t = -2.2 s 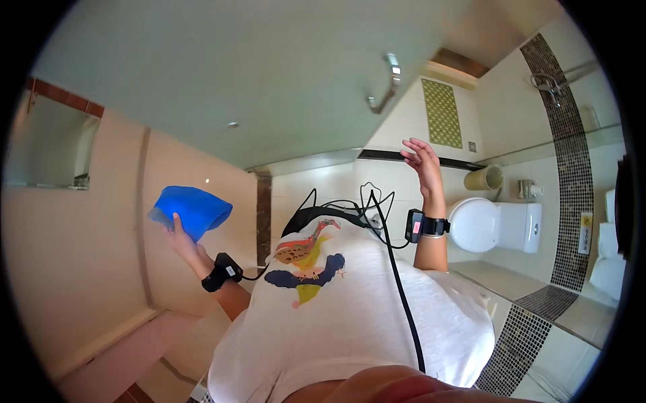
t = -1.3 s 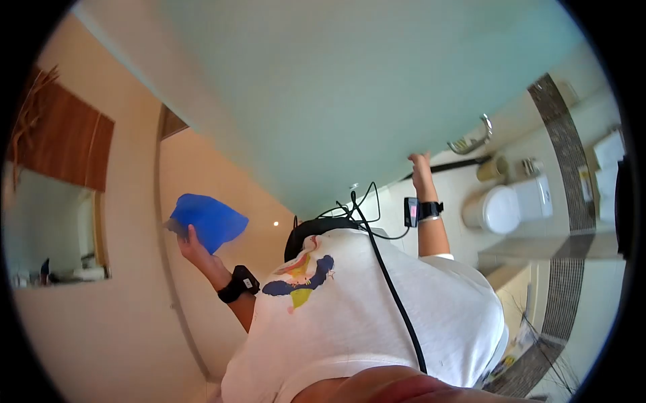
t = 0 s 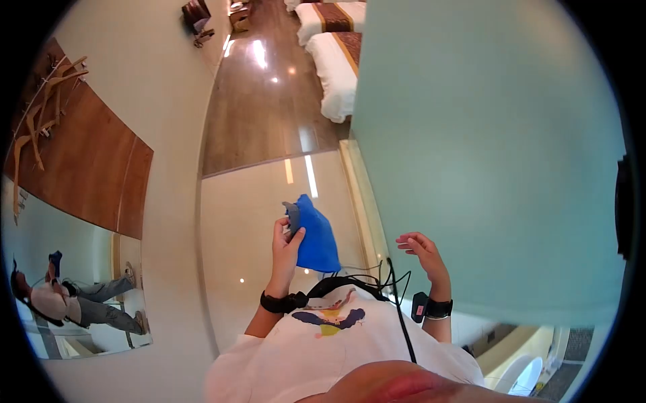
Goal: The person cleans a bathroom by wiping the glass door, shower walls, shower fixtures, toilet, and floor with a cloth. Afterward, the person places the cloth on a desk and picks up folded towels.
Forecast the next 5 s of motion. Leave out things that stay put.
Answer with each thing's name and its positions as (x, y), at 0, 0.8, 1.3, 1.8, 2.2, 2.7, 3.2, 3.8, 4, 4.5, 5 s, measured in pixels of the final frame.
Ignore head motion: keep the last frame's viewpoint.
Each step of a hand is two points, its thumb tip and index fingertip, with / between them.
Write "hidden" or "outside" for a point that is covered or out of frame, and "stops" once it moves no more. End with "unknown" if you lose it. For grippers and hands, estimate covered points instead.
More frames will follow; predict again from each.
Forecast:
blue cleaning cloth: (315, 235) (251, 69) (270, 41) (255, 21) (259, 6) outside outside outside outside outside outside
left hand: (305, 226)/(297, 218) (250, 66)/(248, 64) (253, 48)/(251, 46) (236, 30)/(233, 31) (244, 8)/(243, 9) outside outside outside outside outside outside
right hand: (410, 237)/(403, 236) (260, 73)/(255, 64) (295, 34)/(298, 32) (273, 16)/(276, 15) outside outside outside outside outside stops

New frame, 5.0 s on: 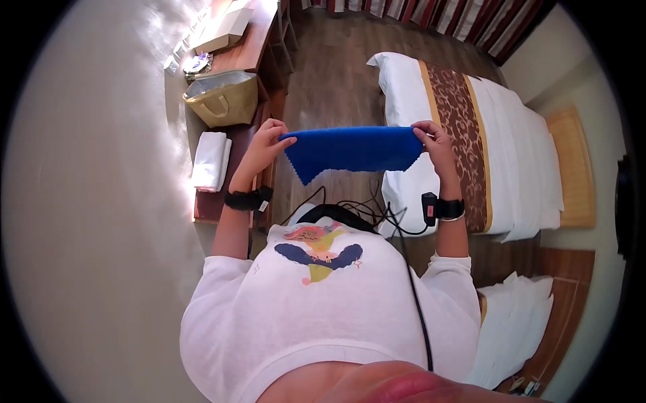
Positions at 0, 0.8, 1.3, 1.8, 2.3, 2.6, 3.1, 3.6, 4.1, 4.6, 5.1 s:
blue cleaning cloth: (351, 149) (305, 6) outside (246, 33) (229, 46) (235, 49) (238, 55) (228, 58) stops
left hand: (291, 138)/(289, 135) outside/(297, 1) outside (235, 26)/(234, 26) (235, 46)/(233, 45) (238, 47)/(230, 43) (249, 50)/(237, 45) (213, 66)/(215, 66) (220, 147)/(225, 142) (198, 182)/(201, 188) (213, 184)/(215, 198)
right hand: (415, 128)/(414, 125) (312, 0)/outside outside (249, 21)/(243, 23) (246, 36)/(241, 37) (251, 31)/(248, 34) (299, 2)/(298, 4) (311, 3)/(309, 4) (247, 43)/(245, 47) (213, 110)/(215, 113) (217, 134)/(226, 134)

